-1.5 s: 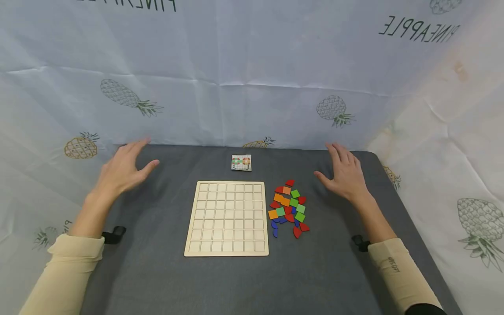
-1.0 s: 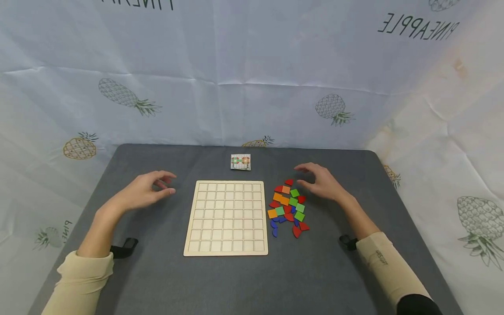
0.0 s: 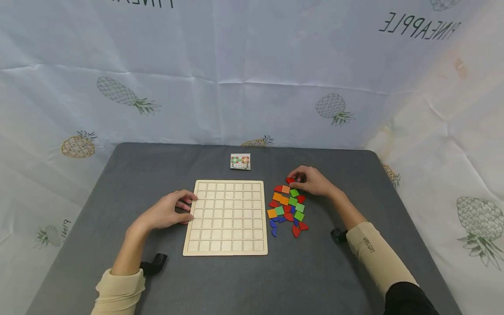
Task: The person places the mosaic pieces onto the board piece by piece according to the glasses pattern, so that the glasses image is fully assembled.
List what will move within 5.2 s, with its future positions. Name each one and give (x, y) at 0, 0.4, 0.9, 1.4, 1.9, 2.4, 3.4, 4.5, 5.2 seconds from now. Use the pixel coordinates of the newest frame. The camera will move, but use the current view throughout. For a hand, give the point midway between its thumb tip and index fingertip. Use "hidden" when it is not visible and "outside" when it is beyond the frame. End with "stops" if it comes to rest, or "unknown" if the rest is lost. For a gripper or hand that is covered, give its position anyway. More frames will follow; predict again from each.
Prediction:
red quarter-circle tile: (291, 180) (283, 177) (263, 186) (256, 192) stops
orange square tile: (272, 214) (272, 214) (272, 214) (272, 214) (272, 214) (272, 214) (271, 213) (271, 210) (255, 196)
right hand: (290, 184) (281, 181) (262, 190) (255, 196) (255, 198) (258, 199) (269, 214) (270, 214) (255, 198)

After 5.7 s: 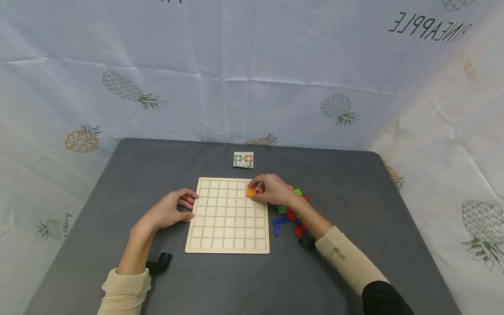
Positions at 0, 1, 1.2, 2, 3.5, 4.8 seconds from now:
red quarter-circle tile: (282, 186) (282, 186) (282, 186) (281, 185) (269, 180) (241, 194)
right hand: (249, 195) (275, 184) (282, 184) (281, 185) (268, 184) (239, 197)

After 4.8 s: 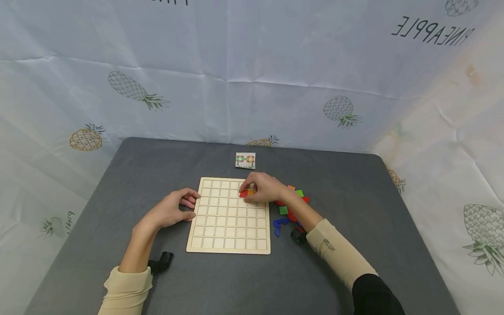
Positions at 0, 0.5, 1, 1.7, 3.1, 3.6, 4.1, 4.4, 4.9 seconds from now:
orange square tile: hidden hidden hidden (282, 194) (280, 189) (264, 192) (245, 201) stops
right hand: (241, 198) (241, 196) (254, 191) (279, 196) (280, 192) (263, 195) (243, 203) stops

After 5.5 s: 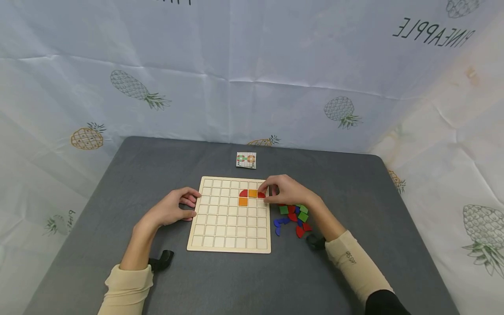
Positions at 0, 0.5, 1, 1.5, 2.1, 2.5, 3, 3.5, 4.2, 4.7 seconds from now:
red quarter-circle tile: (280, 202) (280, 202) (279, 201) (279, 197) (278, 197) (259, 199) (243, 210) stops
right hand: (261, 199) (279, 203) (280, 202) (277, 201) (277, 201) (258, 203) (240, 215) (239, 215) (261, 202) (284, 192)

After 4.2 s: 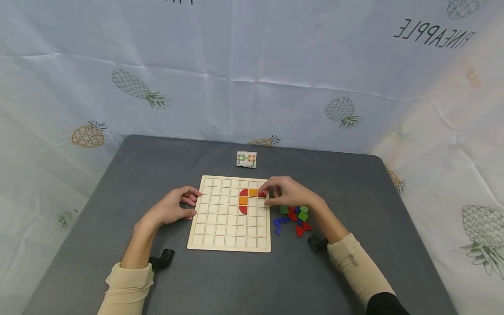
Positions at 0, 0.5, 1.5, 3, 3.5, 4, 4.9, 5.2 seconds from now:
pale orange square tile: (291, 188) (291, 188) (289, 188) (252, 210) stops
right hand: (262, 201) (285, 192) (289, 191) (251, 213) (258, 210) (278, 201) (292, 213) (292, 213)

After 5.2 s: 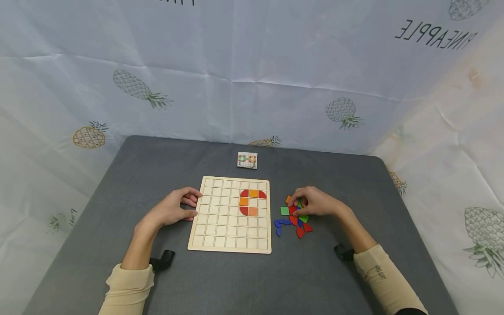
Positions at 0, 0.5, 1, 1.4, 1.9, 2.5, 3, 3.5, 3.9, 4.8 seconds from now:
red quarter-circle tile: (293, 209) (292, 210) (273, 210) (264, 210) stops
orange square tile: (289, 199) (289, 199) (289, 199) (289, 199) (289, 199) (289, 199) (289, 199) (291, 201) (291, 201) (275, 202)
right hand: (293, 214) (292, 213) (272, 215) (263, 215) (261, 215) (264, 213) (291, 197) (294, 203) (292, 204) (277, 206)

